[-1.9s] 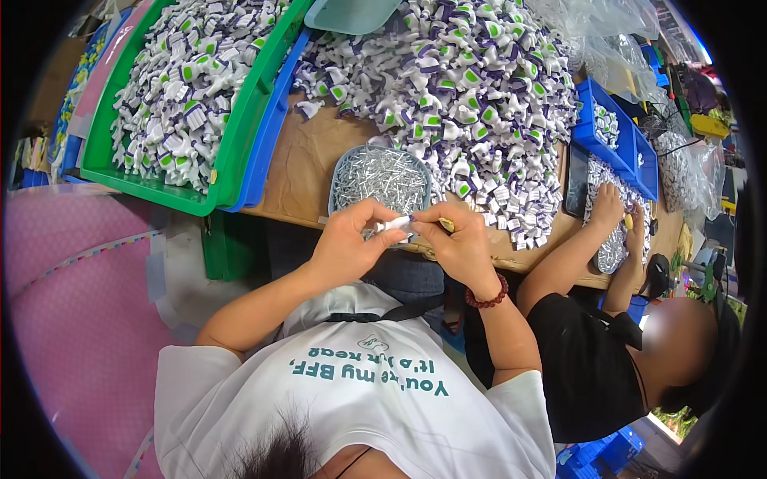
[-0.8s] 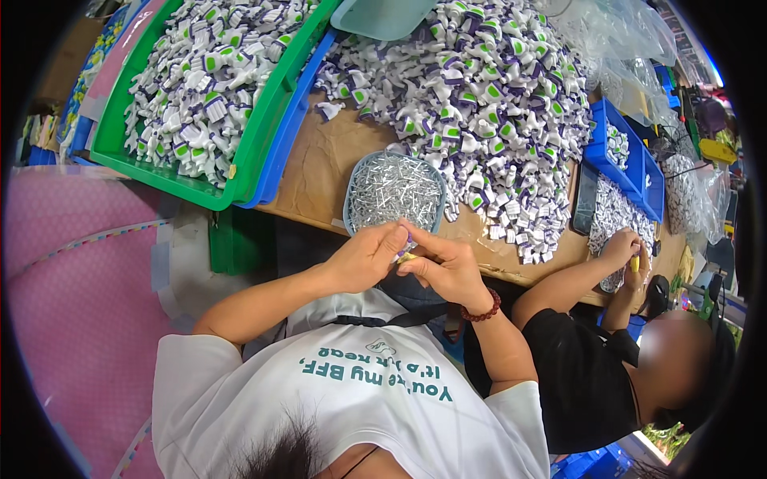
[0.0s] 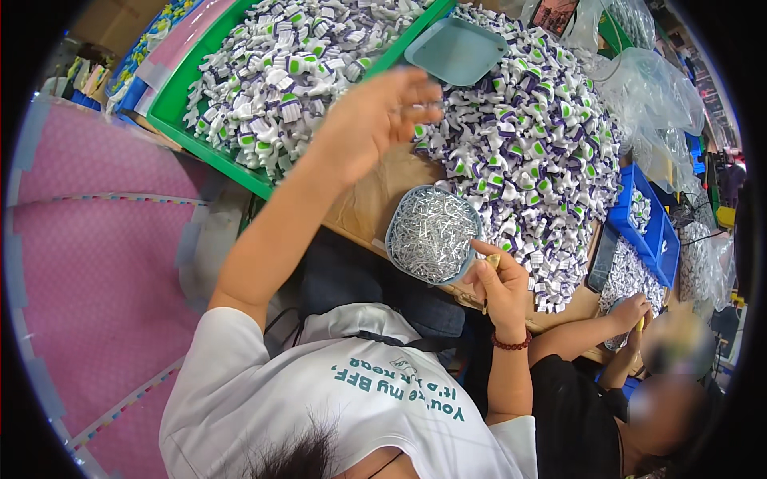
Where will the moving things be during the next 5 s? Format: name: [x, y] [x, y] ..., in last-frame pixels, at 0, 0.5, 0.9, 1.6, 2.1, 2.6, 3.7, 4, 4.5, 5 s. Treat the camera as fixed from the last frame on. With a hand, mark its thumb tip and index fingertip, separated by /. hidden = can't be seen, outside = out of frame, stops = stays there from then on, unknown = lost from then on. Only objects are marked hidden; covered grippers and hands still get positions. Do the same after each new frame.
small yellow-handled tool: [491, 262] [487, 271] [481, 267] [484, 257] [498, 262] [479, 271] [490, 252] [498, 257] [488, 273] [474, 288]
white and purple toy figure body: hidden hidden [393, 152] [420, 230] [432, 239] [440, 241] [434, 242] [438, 246] [448, 255] [445, 261]
left hand: [390, 70]/[419, 77] [397, 156]/[400, 126] [397, 163]/[391, 151] [408, 207]/[432, 221] [422, 223]/[438, 226] [434, 241]/[436, 227] [436, 248]/[442, 236] [439, 251]/[444, 242] [444, 254]/[449, 250] [438, 254]/[446, 256]
right hand: [480, 264]/[474, 247] [479, 271]/[479, 256] [476, 269]/[478, 259] [467, 254]/[469, 250] [474, 248]/[471, 239] [450, 257]/[453, 251] [489, 254]/[496, 245] [492, 258]/[498, 246] [468, 265]/[468, 255] [464, 276]/[462, 266]

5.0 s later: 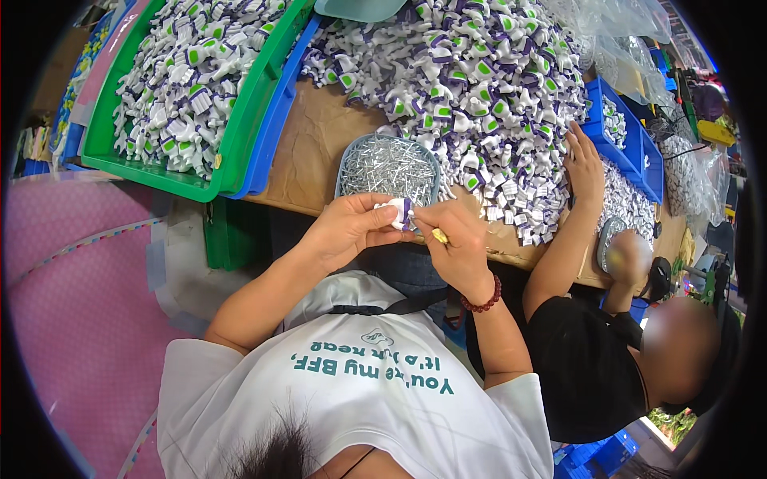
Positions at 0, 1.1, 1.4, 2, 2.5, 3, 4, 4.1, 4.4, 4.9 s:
small yellow-handled tool: [440, 236] [423, 249] [445, 240] [506, 209] [474, 213] [467, 222] [425, 232] [420, 236] [404, 250] [395, 248]
white and purple toy figure body: [398, 213] [397, 218] [394, 215] [402, 213] [403, 212] [404, 218] [388, 217] [388, 220] [396, 231] [389, 237]
small white toy leg piece: hidden hidden hidden [486, 202] [428, 206] [421, 221] hidden hidden hidden hidden
left hand: [390, 208]/[402, 207] [398, 231]/[406, 221] [398, 216]/[406, 201] [398, 211]/[407, 203] [397, 210]/[407, 205] [401, 215]/[407, 209] [387, 202]/[398, 223] [387, 202]/[398, 225] [395, 213]/[401, 242] [389, 229]/[397, 244]
right hand: [426, 225]/[420, 215] [429, 237]/[417, 217] [443, 230]/[442, 214] [480, 208]/[487, 197] [437, 211]/[438, 200] [431, 225]/[431, 217] [416, 244]/[417, 195] [412, 249]/[413, 197] [398, 265]/[397, 207] [391, 260]/[382, 220]

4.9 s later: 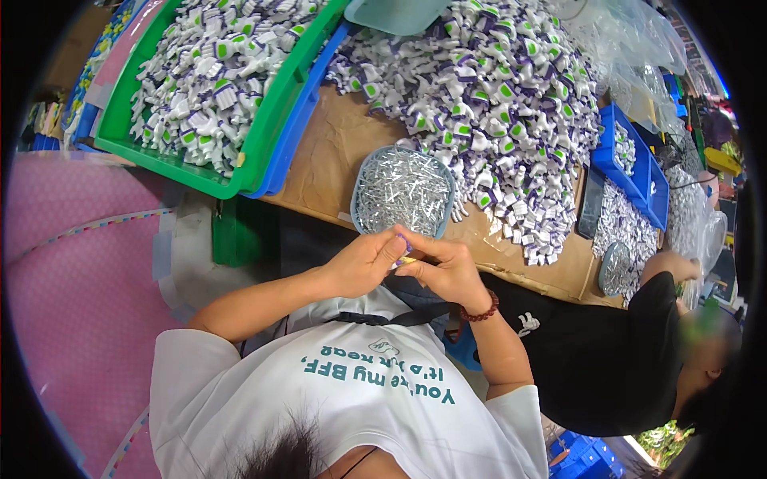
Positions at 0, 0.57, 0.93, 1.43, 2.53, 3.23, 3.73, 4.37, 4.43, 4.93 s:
small yellow-handled tool: [407, 260] [450, 230] [458, 236] [468, 230] [468, 220] [456, 228] [501, 213] [472, 212] [478, 215] [462, 231]
white and purple toy figure body: hidden hidden hidden hidden [398, 213] [402, 217] [390, 198] [404, 215] [405, 215] [414, 223]
left hand: [405, 240]/[410, 256] [323, 57]/[348, 53] [354, 113]/[354, 92] [395, 111]/[394, 101] [402, 213]/[413, 196] [407, 222]/[415, 210] [388, 198]/[397, 186] [404, 218]/[407, 208] [403, 217]/[407, 208] [411, 221]/[418, 217]
right hand: [403, 271]/[397, 232] [434, 237]/[427, 219] [444, 241]/[439, 227] [456, 233]/[452, 220] [438, 223]/[442, 211] [422, 231]/[437, 203] [477, 209]/[481, 201] [471, 219]/[474, 211] [473, 221]/[477, 213] [439, 232]/[438, 225]

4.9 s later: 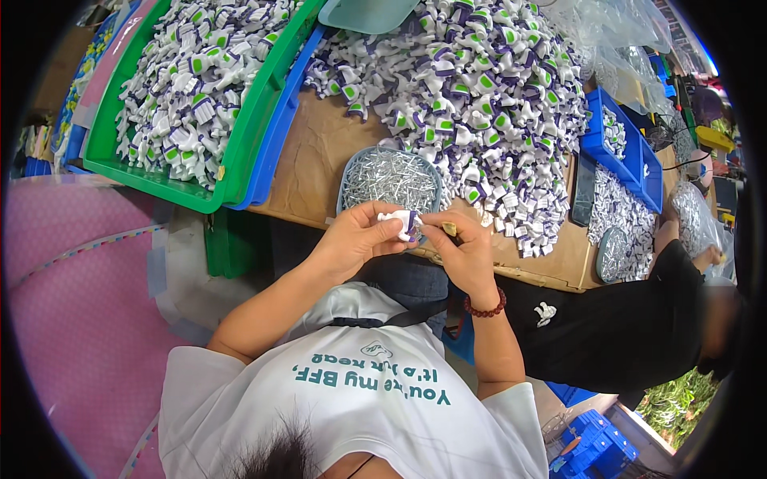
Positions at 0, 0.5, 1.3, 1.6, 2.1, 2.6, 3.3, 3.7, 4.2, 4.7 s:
small yellow-handled tool: [449, 229] [434, 247] [508, 216] [514, 214] [465, 223] [461, 235] [453, 213] [407, 250] [405, 255] [431, 222]
white and purple toy figure body: [400, 224] [398, 225] [404, 232] [401, 226] [404, 224] [406, 232] [400, 224] [401, 228] [398, 242] [378, 166]
small white toy leg piece: hidden hidden hidden [501, 206] [428, 219] [421, 233] hidden hidden hidden hidden
left hand: [396, 223]/[404, 217] [390, 221]/[399, 220] [404, 234]/[408, 227] [400, 226]/[405, 221] [398, 220]/[408, 219] [405, 228]/[408, 224] [401, 231]/[405, 239] [395, 212]/[406, 236] [395, 234]/[408, 255] [355, 141]/[383, 159]
right hand: [427, 232]/[425, 224] [431, 243]/[423, 229] [503, 217]/[509, 209] [500, 214]/[506, 207] [433, 223]/[435, 211] [432, 235]/[430, 227] [444, 222]/[443, 200] [402, 263]/[405, 209] [398, 269]/[394, 227] [413, 233]/[408, 204]

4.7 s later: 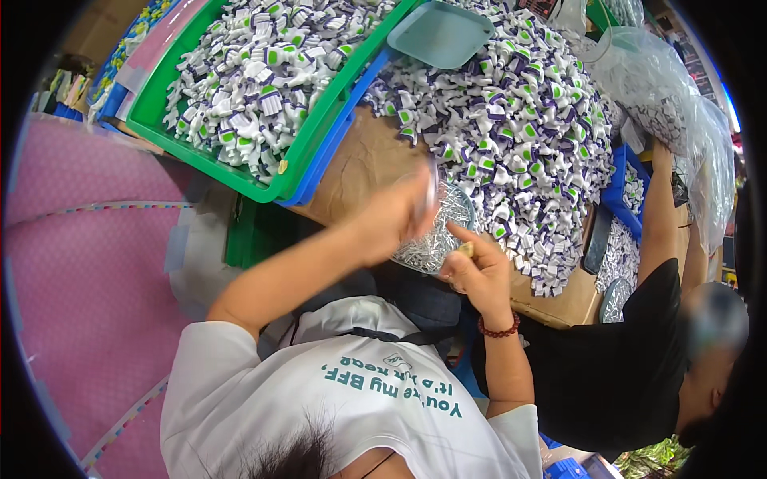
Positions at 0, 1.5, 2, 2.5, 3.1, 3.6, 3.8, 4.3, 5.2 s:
small yellow-handled tool: [465, 250] [485, 248] [481, 246] [470, 254] [506, 249] [506, 241] [477, 246] [501, 243] [485, 258]
white and purple toy figure body: hidden [391, 145] [398, 170] [433, 231] [428, 218] [425, 227] [431, 228] [438, 236] [441, 245]
left hand: [413, 165]/[434, 186] [379, 135]/[388, 137] [403, 169]/[411, 156] [438, 235]/[447, 229] [429, 220]/[438, 210] [426, 230]/[433, 220] [433, 233]/[439, 222] [438, 236]/[446, 230] [436, 241]/[445, 241]
right hand: [447, 257]/[447, 230] [463, 247]/[464, 247] [459, 242]/[458, 242] [444, 249]/[446, 244] [479, 237]/[482, 237] [496, 238]/[498, 232] [480, 249]/[483, 240] [482, 243]/[485, 238] [459, 256]/[459, 248]

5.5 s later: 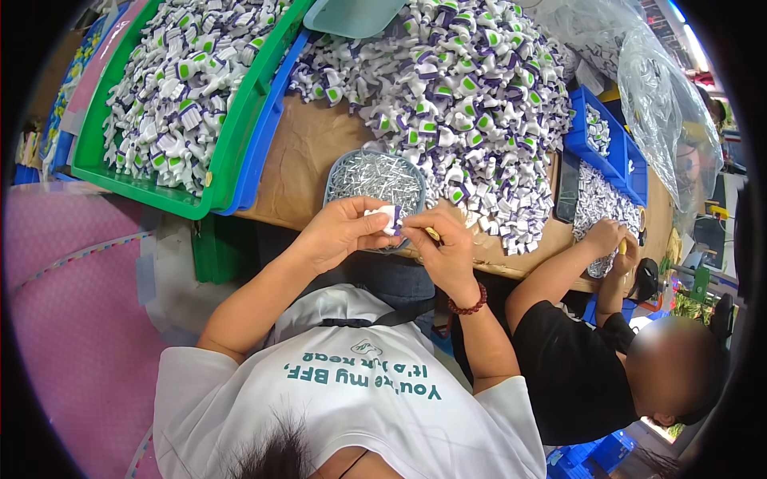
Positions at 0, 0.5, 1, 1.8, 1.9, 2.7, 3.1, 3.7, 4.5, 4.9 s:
small yellow-handled tool: [433, 234] [426, 251] [436, 239] [457, 217] [456, 216] [444, 231] [440, 228] [392, 252] [406, 230] [421, 220]
white and purple toy figure body: [386, 219] [388, 229] [393, 235] [388, 216] [388, 216] [387, 228] [385, 226] [381, 235] [365, 225] hidden
small white toy leg piece: hidden hidden [485, 224] [415, 205] [413, 207] [402, 230] hidden hidden hidden hidden
left hand: [384, 216]/[393, 214] [387, 230]/[393, 223] [394, 238]/[400, 229] [382, 213]/[392, 209] [381, 213]/[392, 209] [386, 227]/[391, 221] [391, 239]/[390, 226] [378, 212]/[391, 240] [352, 201]/[365, 225] [239, 49]/[283, 46]
right hand: [409, 231]/[410, 226] [415, 244]/[409, 239] [485, 229]/[492, 221] [422, 210]/[424, 198] [420, 211]/[421, 200] [411, 234]/[411, 225] [409, 229]/[408, 221] [388, 265]/[388, 218] [395, 242]/[387, 215] [413, 230]/[405, 213]

